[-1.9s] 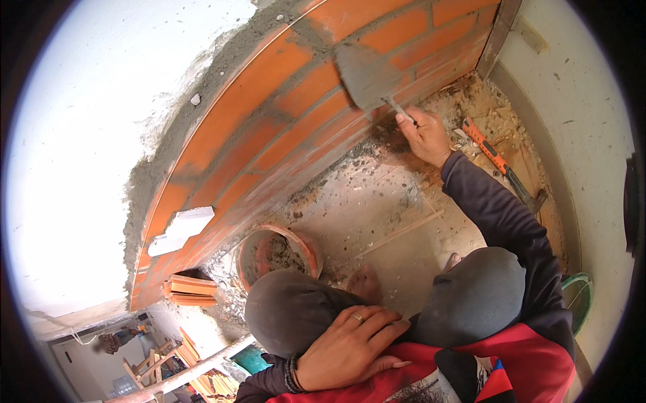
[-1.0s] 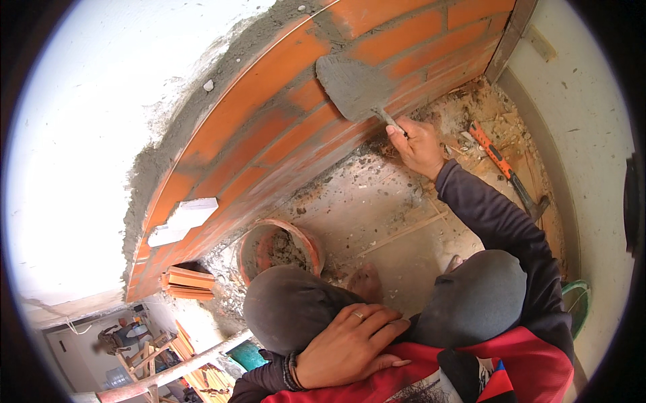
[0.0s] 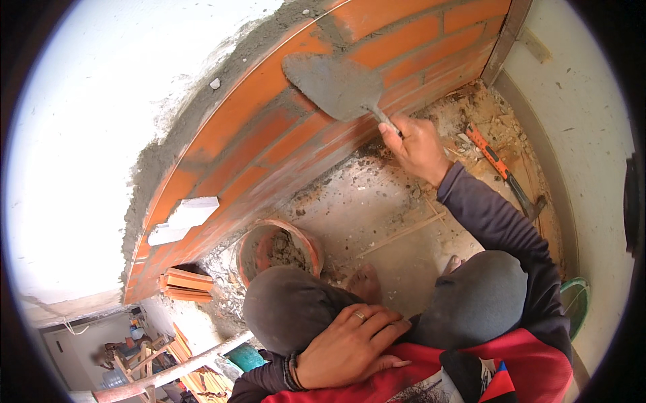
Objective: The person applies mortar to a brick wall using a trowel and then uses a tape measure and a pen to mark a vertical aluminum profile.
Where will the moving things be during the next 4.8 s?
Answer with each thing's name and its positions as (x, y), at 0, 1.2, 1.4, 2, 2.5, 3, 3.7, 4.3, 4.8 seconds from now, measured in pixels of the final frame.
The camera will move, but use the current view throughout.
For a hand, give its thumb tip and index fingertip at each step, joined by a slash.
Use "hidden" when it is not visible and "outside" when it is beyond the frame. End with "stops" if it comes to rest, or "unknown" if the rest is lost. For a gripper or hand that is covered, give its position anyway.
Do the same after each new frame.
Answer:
mason's trowel with wooden handle: (343, 91) (406, 111) (382, 135) (285, 250) (282, 275) (306, 263) (300, 234) (504, 91) (483, 43)
left hand: (400, 364)/(405, 324) (401, 375)/(404, 341) (419, 378)/(420, 356) outside/(419, 400) outside outside outside (397, 388)/(419, 361) (397, 349)/(405, 311)
right hand: (380, 130)/(393, 136) (423, 149)/(428, 149) (423, 175)/(423, 165) (272, 204)/(265, 207) (270, 246)/(269, 244) (317, 236)/(310, 231) (329, 225)/(330, 219) (499, 177)/(493, 153) (472, 96)/(481, 79)

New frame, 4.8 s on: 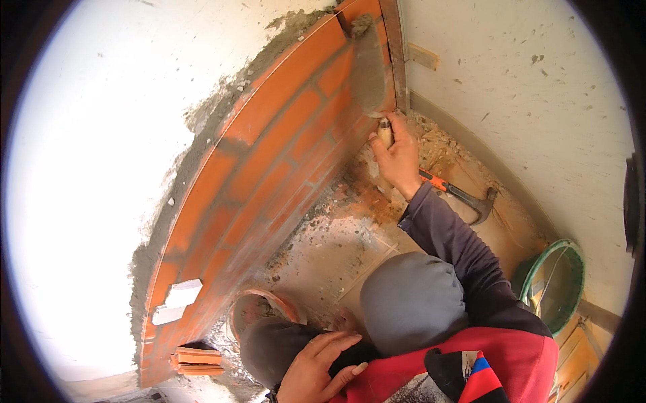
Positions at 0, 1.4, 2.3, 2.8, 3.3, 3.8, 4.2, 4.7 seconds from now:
mason's trowel with wooden handle: (370, 83) (353, 84) (345, 90) (340, 96) (343, 98) (334, 101) (338, 94) (349, 170)
left hand: (360, 368)/(355, 336) (365, 360)/(357, 329) (363, 359)/(357, 328) (362, 358)/(356, 328) (364, 359)/(357, 329) (361, 359)/(353, 330) (365, 362)/(357, 333) (389, 371)/(380, 340)
right hand: (375, 136)/(379, 117) (372, 142)/(372, 117) (373, 146)/(372, 127) (363, 152)/(362, 134) (345, 154)/(342, 143) (337, 159)/(334, 147) (351, 153)/(351, 146) (395, 212)/(386, 208)

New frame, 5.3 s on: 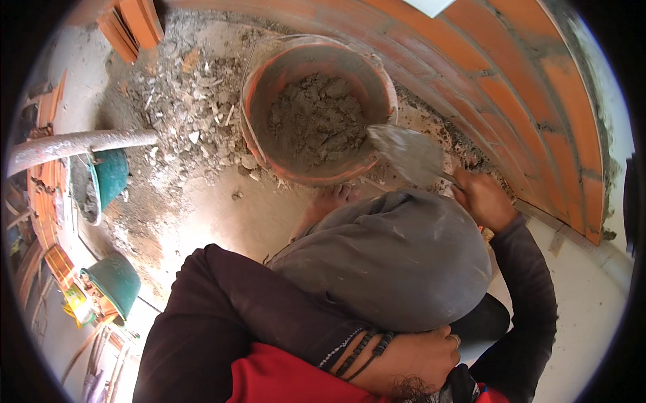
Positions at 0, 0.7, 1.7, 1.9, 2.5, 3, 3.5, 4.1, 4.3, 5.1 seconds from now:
mason's trowel with wooden handle: (416, 158) (355, 121) (364, 131) (461, 127) (553, 278) (547, 221) (560, 193) (546, 280) (557, 213) (559, 191)
left hand: (421, 379)/(427, 367) (414, 398)/(413, 384) (410, 399)/(414, 386) (408, 386)/(416, 378) (410, 323)/(438, 300) (440, 294)/(445, 263) (440, 291)/(445, 258) (443, 292)/(446, 254) stops
right hand: (457, 192)/(463, 184) (426, 112)/(425, 108) (447, 140)/(438, 131) (507, 206)/(495, 187) (533, 256)/(538, 253) (529, 201)/(529, 202) (543, 176)/(542, 176) (551, 234)/(553, 239) (539, 199)/(539, 199) (541, 170)/(537, 169)

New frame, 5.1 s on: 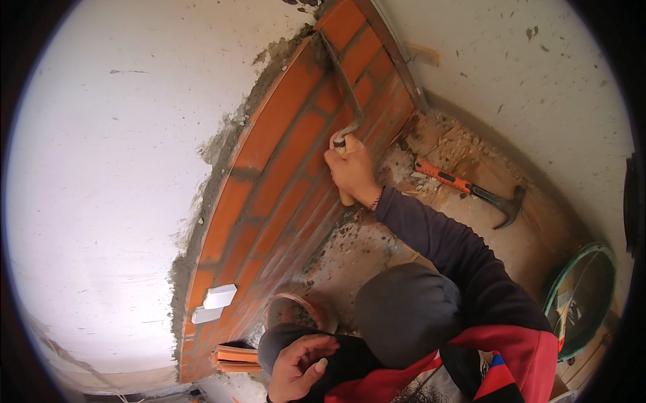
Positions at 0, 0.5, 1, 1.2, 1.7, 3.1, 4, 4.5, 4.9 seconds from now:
mason's trowel with wooden handle: (348, 93) (344, 94) (333, 30) (359, 18) outside (418, 52) (400, 16) outside (383, 72)
left hand: (323, 362)/(326, 338) (328, 366)/(333, 340) (334, 372)/(337, 346) (338, 376)/(341, 348) (368, 382)/(377, 350) (389, 370)/(399, 334) (378, 370)/(388, 335) unknown
right hand: (326, 151)/(331, 148) (326, 175)/(325, 165) (288, 89)/(292, 94) (372, 91)/(381, 97) (438, 16)/(450, 6) (428, 118)/(434, 116) (449, 58)/(459, 50) (458, 53)/(473, 48) (417, 111)/(420, 132)

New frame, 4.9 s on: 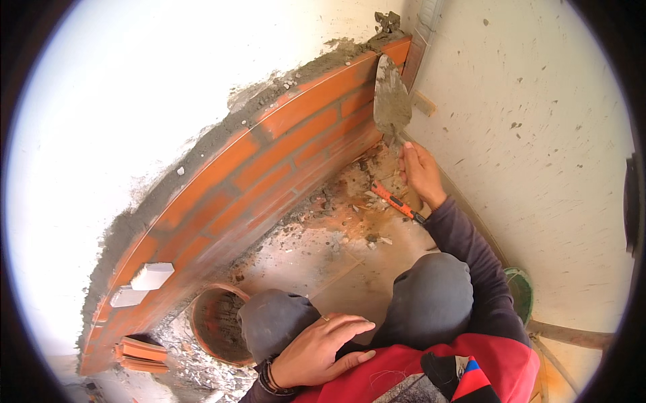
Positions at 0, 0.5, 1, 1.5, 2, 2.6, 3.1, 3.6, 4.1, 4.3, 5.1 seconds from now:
mason's trowel with wooden handle: (393, 105) (378, 112) (375, 126) (413, 101) (382, 46) (359, 51) (312, 166) (266, 349) (269, 336) (247, 340) (327, 261)
left hand: (368, 357)/(371, 323) (359, 343)/(358, 313) (355, 345)/(357, 317) (296, 350)/(282, 320) outside outside outside outside outside outside outside
right hand: (405, 143)/(400, 159) (389, 145)/(387, 159) (387, 160)/(382, 176) (430, 148)/(415, 155) (362, 71)/(350, 85) (331, 68)/(319, 82) (320, 247)/(313, 261) (265, 397)/(273, 397) (257, 358)/(260, 360) (240, 366)/(244, 368) (289, 361)/(281, 337)

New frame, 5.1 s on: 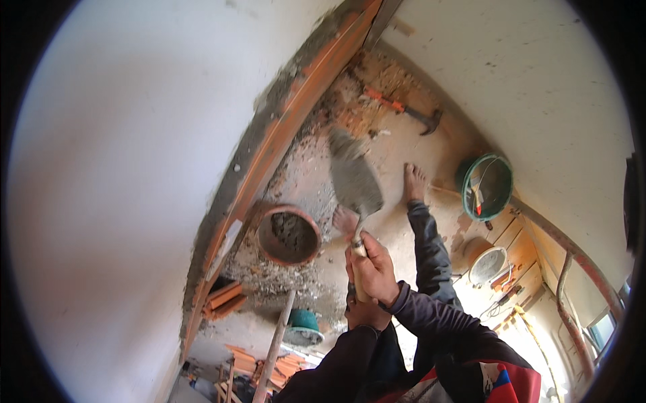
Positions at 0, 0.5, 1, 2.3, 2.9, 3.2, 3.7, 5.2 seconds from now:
mason's trowel with wooden handle: (357, 184) (390, 20) (414, 61) (394, 28) (370, 43) (373, 28) (369, 18) (372, 14)
left hand: (388, 306)/(375, 293) (383, 299)/(370, 293) (385, 297)/(373, 290) (387, 293)/(375, 285) stops
right hand: (355, 252)/(346, 240) (350, 47)/(361, 43) (387, 110)/(388, 110) (359, 74)/(367, 71) (400, 78)/(373, 85) (399, 59)/(375, 63) (394, 45)/(369, 53) (398, 40)/(376, 47)

